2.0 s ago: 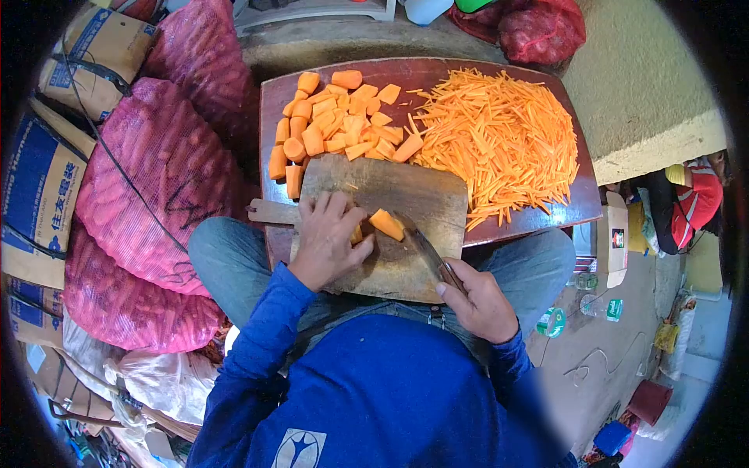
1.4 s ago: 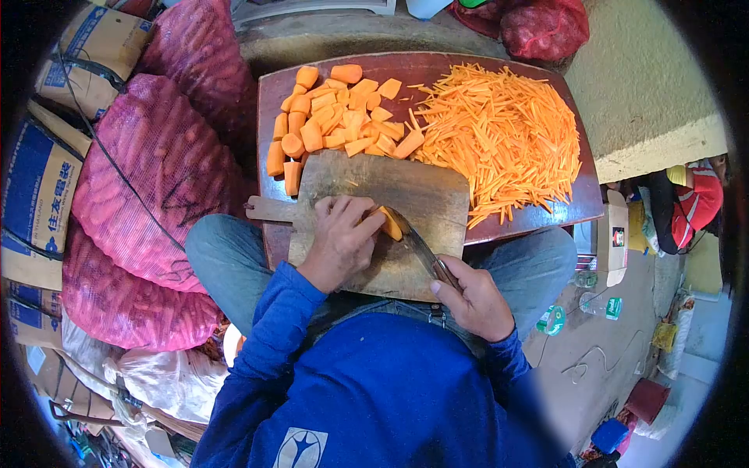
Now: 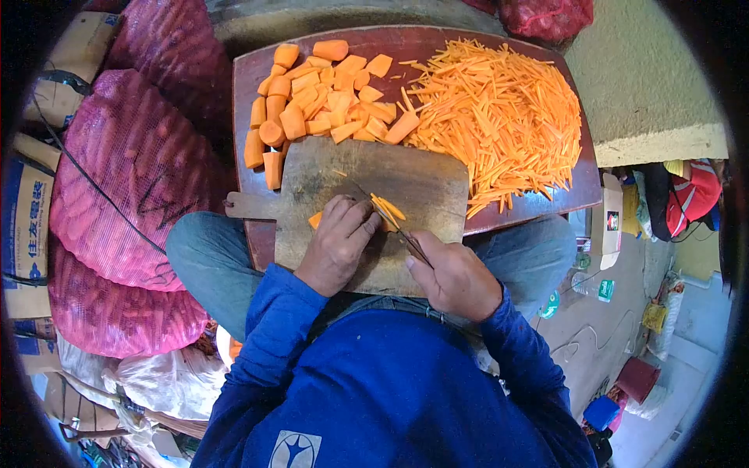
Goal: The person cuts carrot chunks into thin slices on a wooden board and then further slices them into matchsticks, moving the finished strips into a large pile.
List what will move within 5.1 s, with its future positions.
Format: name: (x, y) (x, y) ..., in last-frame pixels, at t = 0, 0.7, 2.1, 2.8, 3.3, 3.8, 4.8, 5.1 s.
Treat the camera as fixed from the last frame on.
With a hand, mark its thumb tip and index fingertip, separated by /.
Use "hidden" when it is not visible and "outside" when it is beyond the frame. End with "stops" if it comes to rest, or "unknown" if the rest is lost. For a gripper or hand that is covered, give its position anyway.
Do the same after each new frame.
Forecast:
knife with wooden handle: (394, 226) (394, 226) (384, 224) (386, 227) (403, 210) (426, 222) (375, 233) (369, 228)
stack of carrot slices: (385, 212) (384, 212) (384, 211) (388, 208) (384, 213) (400, 178) (428, 162) (428, 162)
stack of carrot slices: (316, 219) (316, 219) (316, 219) hidden hidden (340, 223) (364, 218) (362, 214)
left hand: (371, 238)/(378, 214) (364, 239)/(372, 215) (365, 240)/(370, 219) (359, 236)/(365, 215) (358, 230)/(364, 209) (345, 248)/(345, 202) (351, 240)/(362, 216) (354, 237)/(363, 216)
right hand: (408, 262)/(412, 238) (409, 264)/(413, 245) (400, 258)/(407, 244) (403, 263)/(408, 249) (417, 258)/(418, 228) (446, 255)/(447, 242) (389, 269)/(395, 242) (381, 261)/(385, 235)

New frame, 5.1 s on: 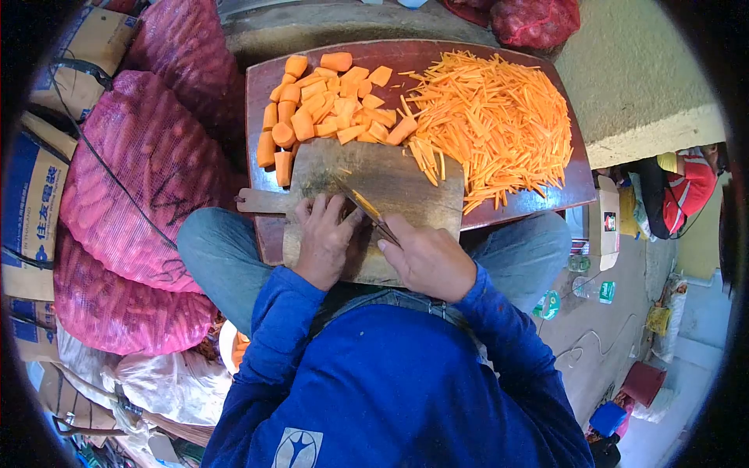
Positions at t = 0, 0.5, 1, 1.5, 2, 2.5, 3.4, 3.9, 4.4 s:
knife with wooden handle: (372, 218) (368, 213) (368, 218) (369, 222) (365, 219) (365, 207) (431, 198) (420, 224) (407, 232)
stack of carrot slices: (365, 206) (362, 202) (363, 206) (364, 208) (363, 205) (424, 160) stops
stack of carrot slices: hidden hidden hidden hidden hidden hidden (357, 219) (371, 217) (375, 213)
left hand: (358, 229)/(367, 207) (352, 229)/(361, 208) (350, 234)/(357, 212) (350, 233)/(353, 212) (349, 236)/(355, 215) (350, 229)/(352, 215) (362, 236)/(354, 205) (378, 237)/(372, 200) (370, 231)/(378, 212)
right hand: (383, 248)/(387, 225) (380, 242)/(387, 222) (383, 250)/(388, 226) (385, 253)/(389, 230) (373, 244)/(379, 224) (382, 238)/(384, 221) (444, 234)/(444, 213) (429, 255)/(429, 237) (418, 265)/(418, 240)

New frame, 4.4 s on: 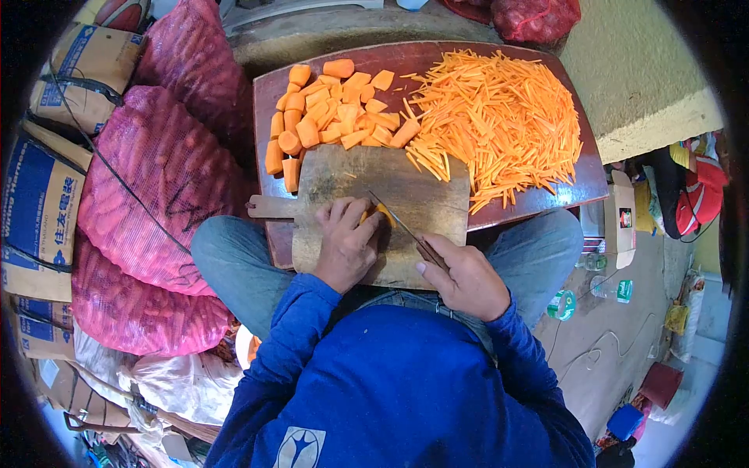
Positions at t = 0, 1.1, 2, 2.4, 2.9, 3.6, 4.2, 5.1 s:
knife with wooden handle: (410, 233) (391, 226) (389, 225) (385, 222) (386, 222) (393, 211) (421, 195) (388, 226)
stack of carrot slices: hidden hidden hidden hidden hidden hidden (358, 215) (380, 215)
left hand: (375, 233)/(381, 215) (373, 231)/(375, 216) (369, 229)/(369, 213) (370, 231)/(371, 213) (368, 228)/(370, 215) (371, 223)/(369, 212) (362, 233)/(354, 208) (375, 241)/(379, 220)
right hand: (421, 266)/(421, 241) (404, 256)/(408, 235) (402, 253)/(408, 238) (396, 248)/(406, 238) (401, 252)/(405, 239) (406, 246)/(409, 231) (439, 226)/(441, 216) (398, 258)/(405, 239)

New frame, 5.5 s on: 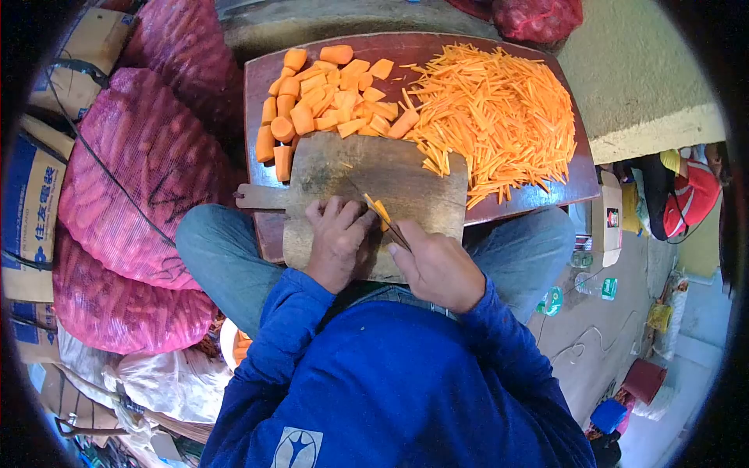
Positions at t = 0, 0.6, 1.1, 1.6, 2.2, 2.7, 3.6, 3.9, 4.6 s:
knife with wooden handle: (384, 220) (381, 223) (377, 216) (382, 228) (387, 226) (462, 142) (483, 121) stops
left hand: (372, 233)/(376, 216) (368, 233)/(371, 215) (368, 238)/(372, 219) (365, 240)/(369, 217) (352, 215)/(348, 214) (358, 216)/(354, 215) (480, 102)/(480, 81) (467, 92)/(460, 62) (417, 112)/(411, 100)
right hand: (396, 251)/(400, 230) (393, 257)/(403, 242) (390, 249)/(395, 227) (394, 262)/(401, 242) (408, 262)/(409, 252) (476, 168)/(478, 164) (495, 159)/(500, 154) (499, 159)/(502, 154) (494, 155)/(501, 156)

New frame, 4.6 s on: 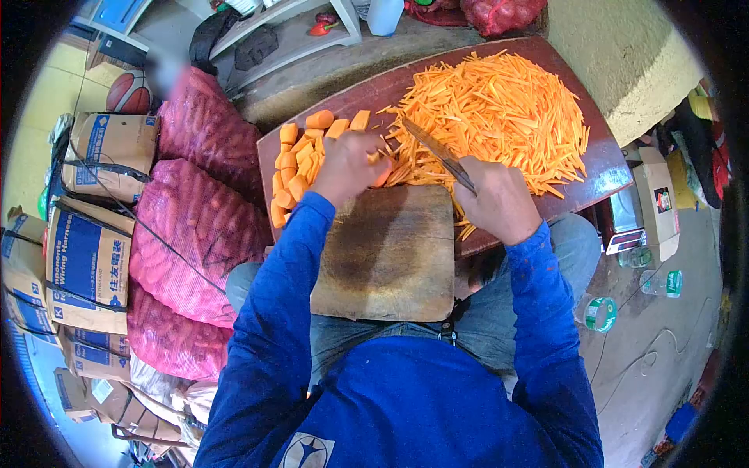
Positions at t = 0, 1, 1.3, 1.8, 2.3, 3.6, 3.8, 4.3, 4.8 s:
knife with wooden handle: (440, 152) (382, 224) (376, 243) (351, 266) (353, 272) (343, 265) (349, 258) (340, 271) (357, 263)
peeled carrot chunk: (380, 171) (337, 248) (334, 242) (340, 250) stops
left hand: (386, 158)/(381, 148) (338, 257)/(338, 236) (340, 252)/(331, 229) (339, 261)/(330, 249) (335, 263)/(330, 248) (332, 266)/(326, 250) (331, 266)/(328, 249) (332, 276)/(325, 250) (335, 263)/(327, 252)
right hand: (460, 181)/(471, 179) (407, 251)/(395, 227) (393, 269)/(387, 244) (373, 302)/(365, 263) (376, 314)/(369, 273) (360, 299)/(356, 265) (367, 288)/(366, 258) (360, 310)/(354, 274) (372, 294)/(372, 264)

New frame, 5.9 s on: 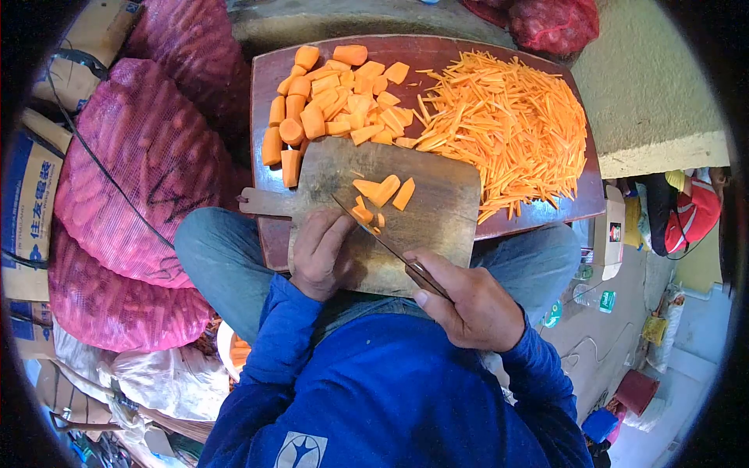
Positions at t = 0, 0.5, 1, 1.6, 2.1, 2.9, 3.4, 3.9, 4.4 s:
knife with wooden handle: (390, 248) (386, 237) (382, 240) (397, 238) (388, 244) (455, 220) (443, 222) (458, 226) (450, 236)
peeled carrot chunk: (360, 215) (362, 213) (353, 208) (360, 213) (374, 203) (378, 197) (386, 197) stops
left hand: (345, 241)/(350, 215) (344, 234)/(349, 217) (344, 244)/(350, 218) (343, 236)/(349, 217) (344, 242)/(351, 219) (369, 226)/(371, 201) (387, 210)/(384, 185) (373, 201)/(380, 183) (398, 273)/(410, 244)
right hand: (418, 301)/(414, 252) (404, 277)/(405, 243) (408, 289)/(404, 250) (421, 281)/(416, 250) (410, 287)/(406, 250) (465, 260)/(455, 249) (449, 251)/(439, 246) (469, 249)/(458, 254) (457, 275)/(451, 247)

